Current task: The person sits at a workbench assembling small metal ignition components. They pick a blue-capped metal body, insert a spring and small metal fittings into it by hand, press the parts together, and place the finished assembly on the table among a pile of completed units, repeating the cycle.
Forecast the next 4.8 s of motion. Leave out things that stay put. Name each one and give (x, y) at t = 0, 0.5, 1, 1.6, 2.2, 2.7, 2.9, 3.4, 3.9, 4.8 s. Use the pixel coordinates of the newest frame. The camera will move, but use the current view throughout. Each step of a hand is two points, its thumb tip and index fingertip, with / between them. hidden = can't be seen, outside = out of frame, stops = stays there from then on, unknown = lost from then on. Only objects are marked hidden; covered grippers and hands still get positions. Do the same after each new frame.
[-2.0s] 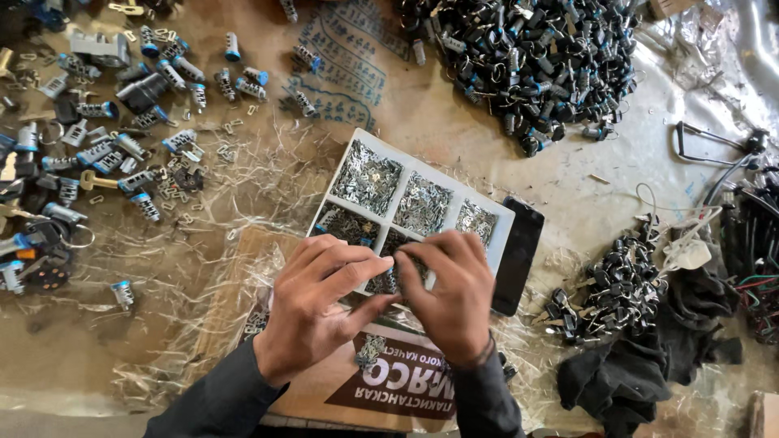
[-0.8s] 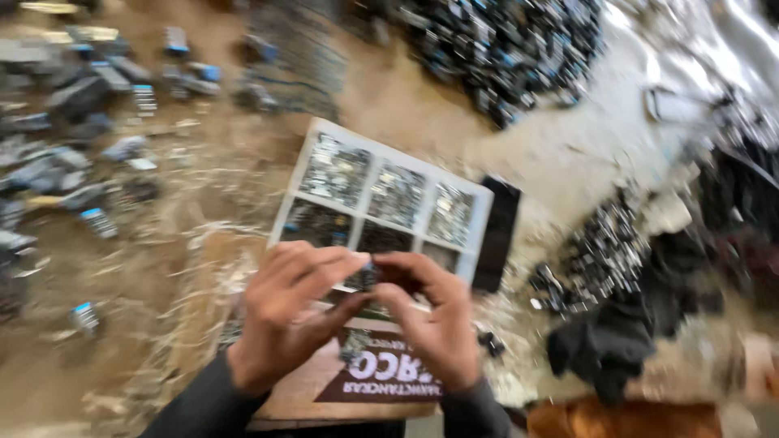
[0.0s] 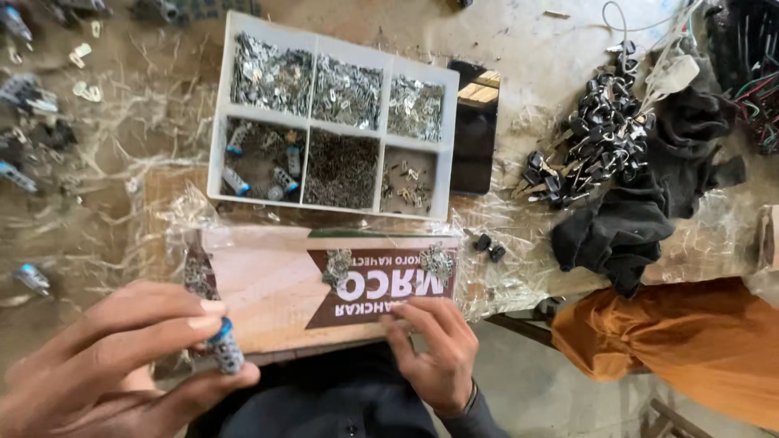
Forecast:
blue-capped metal lock cylinder: (224, 347) (355, 373) (380, 376) (363, 365) (363, 361) (169, 329) (137, 344) (311, 363) (334, 350) (311, 345)
left hand: (248, 362)/(214, 309) (350, 398)/(353, 348) (373, 401)/(380, 358) (359, 389)/(359, 340) (357, 387)/(363, 342) (196, 345)/(151, 303) (163, 360)/(105, 324) (317, 382)/(299, 335) (338, 376)/(328, 328) (317, 371)/(307, 323)
right hand: (391, 312)/(402, 302) (371, 345)/(424, 289) (404, 358)/(414, 348) (377, 354)/(388, 351) (379, 357)/(385, 332) (294, 323)/(294, 309) (227, 349)/(226, 296) (342, 379)/(345, 372) (375, 332)/(387, 337) (351, 322)/(366, 295)

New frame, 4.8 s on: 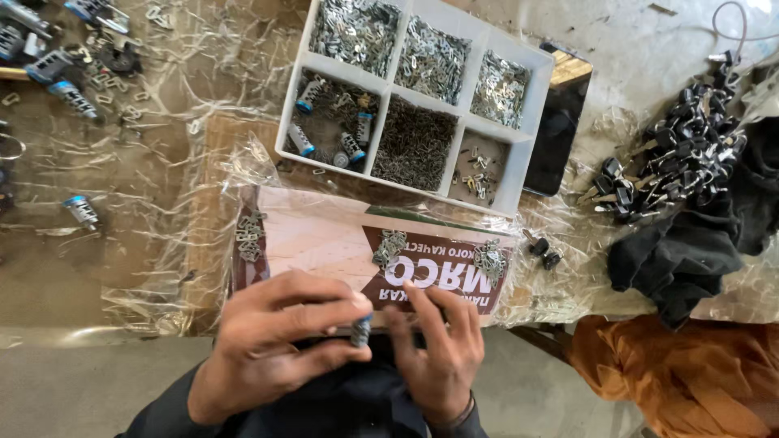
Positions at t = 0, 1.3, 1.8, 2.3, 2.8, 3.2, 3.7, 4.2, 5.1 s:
blue-capped metal lock cylinder: (360, 330) (392, 343) (391, 344) (363, 328) (384, 345) (393, 348) (386, 349) (183, 319) (269, 315)
left hand: (360, 357)/(362, 306) (387, 369)/(390, 318) (382, 364)/(390, 322) (361, 352)/(360, 307) (380, 370)/(385, 324) (385, 373)/(391, 324) (382, 372)/(389, 328) (206, 345)/(155, 295) (282, 335)/(256, 289)
right hand: (390, 309)/(411, 284) (397, 345)/(416, 344) (400, 347)/(401, 315) (375, 329)/(393, 285) (415, 332)/(430, 332) (403, 351)/(427, 349) (400, 349)/(401, 324) (267, 299)/(275, 241) (329, 327)/(330, 290)

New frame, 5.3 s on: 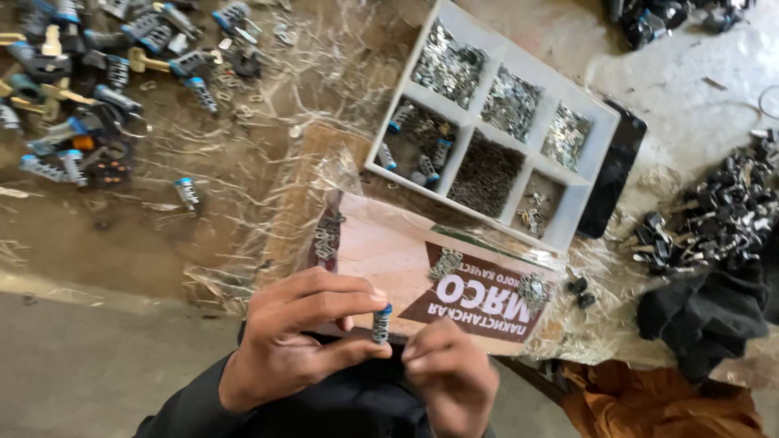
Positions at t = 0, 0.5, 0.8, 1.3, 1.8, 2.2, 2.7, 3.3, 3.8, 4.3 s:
blue-capped metal lock cylinder: (381, 325) (397, 338) (401, 343) (375, 341) (311, 312) (392, 351) (405, 346) (416, 349) (435, 347) (446, 334)
pair of black-headed keys: (581, 292) (581, 292) (581, 292) (581, 292) (581, 292) (581, 292) (581, 292) (581, 292) (581, 292) (511, 364)
left hand: (382, 347)/(377, 298) (396, 361)/(392, 312) (394, 360)/(395, 319) (370, 362)/(368, 315) (323, 336)/(300, 288) (388, 375)/(390, 327) (404, 376)/(406, 326) (411, 373)/(414, 326) (406, 351)/(433, 331) (428, 337)/(448, 320)
right hand: (399, 356)/(412, 349) (414, 350)/(421, 344) (405, 357)/(415, 353) (384, 329)/(394, 307) (357, 327)/(372, 280) (406, 376)/(405, 361) (442, 340)/(458, 337) (432, 367)/(439, 342) (550, 313)/(581, 311) (513, 367)/(529, 357)

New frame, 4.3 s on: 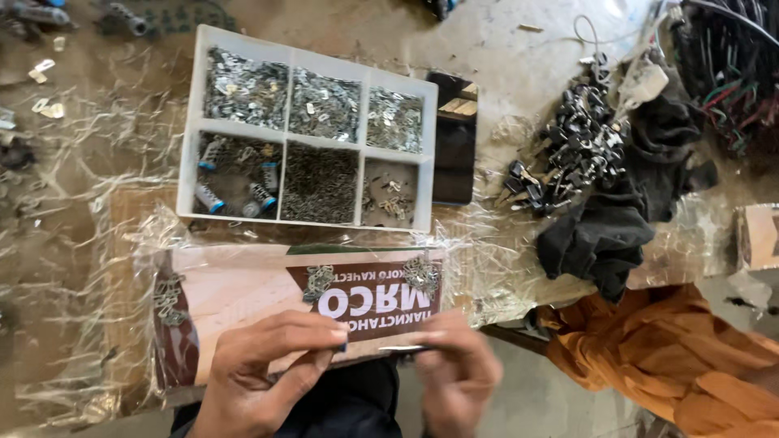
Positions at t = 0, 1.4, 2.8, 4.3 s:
pair of black-headed keys: (414, 350) (366, 344) hidden (469, 204)
left hand: (322, 356)/(336, 332) (328, 367)/(321, 323) (331, 348)/(325, 308) outside
right hand: (421, 351)/(430, 337) (370, 349)/(377, 328) (477, 246)/(483, 238) (488, 208)/(488, 212)

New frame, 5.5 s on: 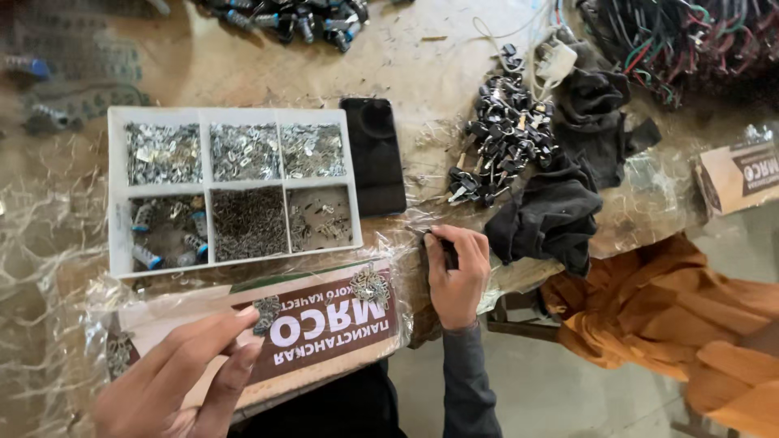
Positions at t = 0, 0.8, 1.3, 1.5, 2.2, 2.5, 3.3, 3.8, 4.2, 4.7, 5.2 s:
blue-capped metal lock cylinder: (201, 224) (185, 238) (174, 247) (170, 251) (306, 295) (240, 232) (241, 218) (243, 222) (256, 226) (243, 221) (245, 217)
pair of black-headed keys: (446, 248) (433, 237) stops
left hand: (251, 343)/(242, 316) (197, 234)/(191, 211) (204, 237)/(195, 220) (198, 259)/(192, 238) (296, 318)/(285, 273) (243, 255)/(221, 211) (239, 238)/(211, 198) (244, 239)/(205, 203) stops
right hand: (432, 237)/(439, 231) (420, 287)/(421, 268) (297, 329)/(301, 314) (298, 310)/(313, 276) (321, 285)/(309, 256) (284, 226)/(282, 205) (267, 205)/(260, 194) (267, 210)/(268, 212) (259, 213)/(265, 210) (272, 212)/(264, 200) (260, 195)/(255, 186)

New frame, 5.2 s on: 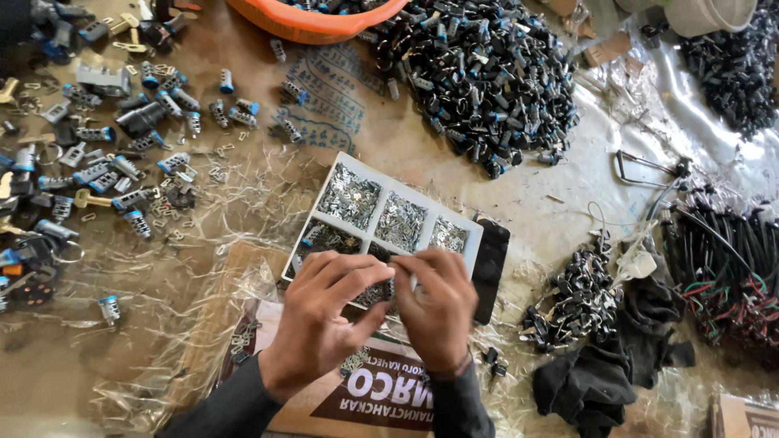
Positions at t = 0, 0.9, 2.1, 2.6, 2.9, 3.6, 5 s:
right hand: (396, 268)/(397, 260) (401, 283)/(404, 274) (393, 296)/(391, 289) (389, 275)/(391, 264) (403, 278)/(404, 275) (391, 293)/(395, 286) (390, 273)/(390, 261)

